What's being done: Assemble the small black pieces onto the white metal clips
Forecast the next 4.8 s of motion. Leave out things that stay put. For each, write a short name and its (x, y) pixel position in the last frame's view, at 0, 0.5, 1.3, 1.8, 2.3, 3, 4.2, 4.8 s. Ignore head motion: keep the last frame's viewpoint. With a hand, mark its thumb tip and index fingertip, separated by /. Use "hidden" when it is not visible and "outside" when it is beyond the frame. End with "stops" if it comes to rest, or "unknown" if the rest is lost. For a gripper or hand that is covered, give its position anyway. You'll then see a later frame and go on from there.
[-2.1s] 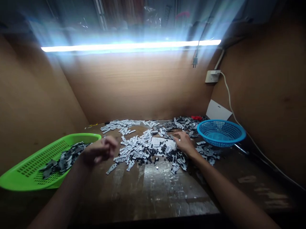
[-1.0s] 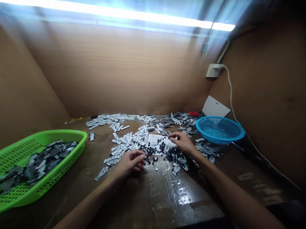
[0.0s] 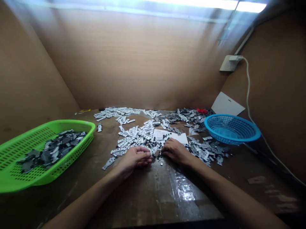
grey metal clip plate: (153, 153) (155, 156) (155, 155) (157, 156) (155, 156) (154, 156) stops
left hand: (151, 153)/(150, 153) (154, 159)/(151, 158) (154, 159)/(151, 158) (153, 156)/(152, 159) (151, 154)/(150, 158) (151, 153)/(149, 159) (154, 158)/(153, 163) (153, 157)/(152, 162)
right hand: (164, 153)/(162, 153) (161, 154)/(161, 154) (164, 147)/(163, 148) (164, 147)/(167, 154) (174, 153)/(172, 151) (172, 153)/(172, 153) (159, 157)/(155, 157) (160, 157)/(154, 156)

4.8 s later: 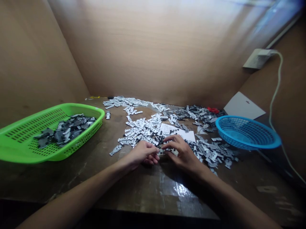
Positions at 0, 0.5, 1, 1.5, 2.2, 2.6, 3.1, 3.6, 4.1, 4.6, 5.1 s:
white metal clip plate: hidden hidden hidden (186, 131) (173, 142) (168, 147) (167, 148) (167, 148) (166, 148) (166, 145) (165, 145)
right hand: (168, 151)/(163, 149) (181, 137)/(178, 134) (188, 134)/(184, 131) (188, 133)/(186, 134) (176, 141)/(176, 141) (172, 146)/(172, 145) (170, 146)/(171, 146) (171, 146)/(171, 146) (170, 146)/(171, 146) (174, 143)/(172, 141) (172, 143)/(172, 148)

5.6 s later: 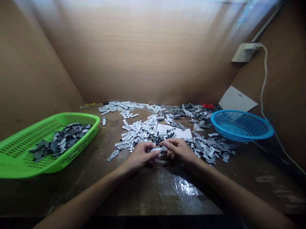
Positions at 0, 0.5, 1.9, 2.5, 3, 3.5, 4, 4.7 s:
left hand: (160, 152)/(160, 153) (161, 152)/(159, 153) (136, 130)/(134, 131) (146, 145)/(144, 144) (140, 142)/(140, 143) (139, 143)/(140, 142) (140, 143)/(139, 144) (155, 152)/(154, 149)
right hand: (164, 144)/(162, 148) (162, 152)/(166, 155) (175, 139)/(172, 129) (175, 139)/(171, 135) (171, 145)/(168, 145) (169, 146)/(165, 145) (171, 141)/(168, 140) (165, 147)/(164, 146)

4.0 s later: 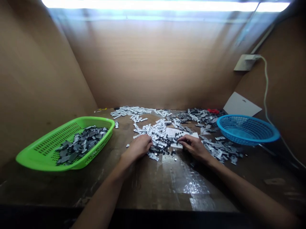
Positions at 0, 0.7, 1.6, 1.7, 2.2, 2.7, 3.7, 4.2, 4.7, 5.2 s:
grey metal clip plate: hidden (168, 150) (173, 147) (172, 151) (174, 152) (174, 151) (173, 149) (173, 149) (161, 141) (163, 143)
left hand: (153, 144)/(151, 145) (168, 152)/(167, 149) (171, 151)/(170, 149) (171, 151)/(171, 150) (174, 155)/(174, 152) (174, 154)/(174, 151) (170, 145)/(166, 151) (169, 145)/(166, 151) (159, 135)/(158, 140) (162, 137)/(160, 142)
right hand: (181, 142)/(179, 142) (177, 147)/(175, 147) (179, 141)/(178, 146) (178, 141)/(177, 147) (178, 147)/(177, 152) (178, 146)/(176, 149) (179, 145)/(181, 150) (179, 141)/(177, 146) (173, 153)/(169, 151) (173, 150)/(170, 151)

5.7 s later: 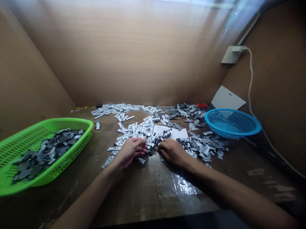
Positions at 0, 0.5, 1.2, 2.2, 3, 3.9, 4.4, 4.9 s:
grey metal clip plate: (150, 144) (150, 145) (157, 153) (157, 154) (157, 154) (158, 151) stops
left hand: (147, 139)/(146, 144) (148, 141)/(146, 146) (156, 149)/(154, 155) (157, 149)/(156, 156) (157, 150)/(156, 156) (155, 148)/(154, 153) stops
right hand: (161, 150)/(159, 150) (166, 149)/(162, 149) (162, 151)/(161, 149) (161, 155)/(158, 154) (162, 153)/(160, 154) (188, 129)/(185, 128) (194, 131)/(192, 131) (189, 126)/(188, 125)

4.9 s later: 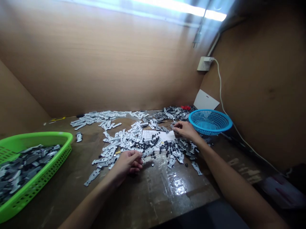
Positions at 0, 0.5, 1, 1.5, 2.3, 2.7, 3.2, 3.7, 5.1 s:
white metal clip plate: (174, 127) (178, 129) (166, 131) (159, 135) (151, 152) (151, 151) (149, 151) (148, 153) (146, 156)
left hand: (144, 153)/(142, 158) (144, 153)/(143, 158) (143, 153)/(143, 158) (147, 157)/(145, 163) (147, 156)/(146, 163) (146, 156)/(145, 162) (145, 153)/(144, 159) (145, 154)/(144, 159) (149, 157)/(149, 158)
right hand: (175, 129)/(175, 128) (183, 137)/(181, 136) (170, 132)/(165, 129) (164, 136)/(161, 133) (155, 150)/(154, 151) (153, 150)/(153, 149) (154, 147)/(152, 146) (154, 151)/(157, 154) (152, 157)/(156, 158)

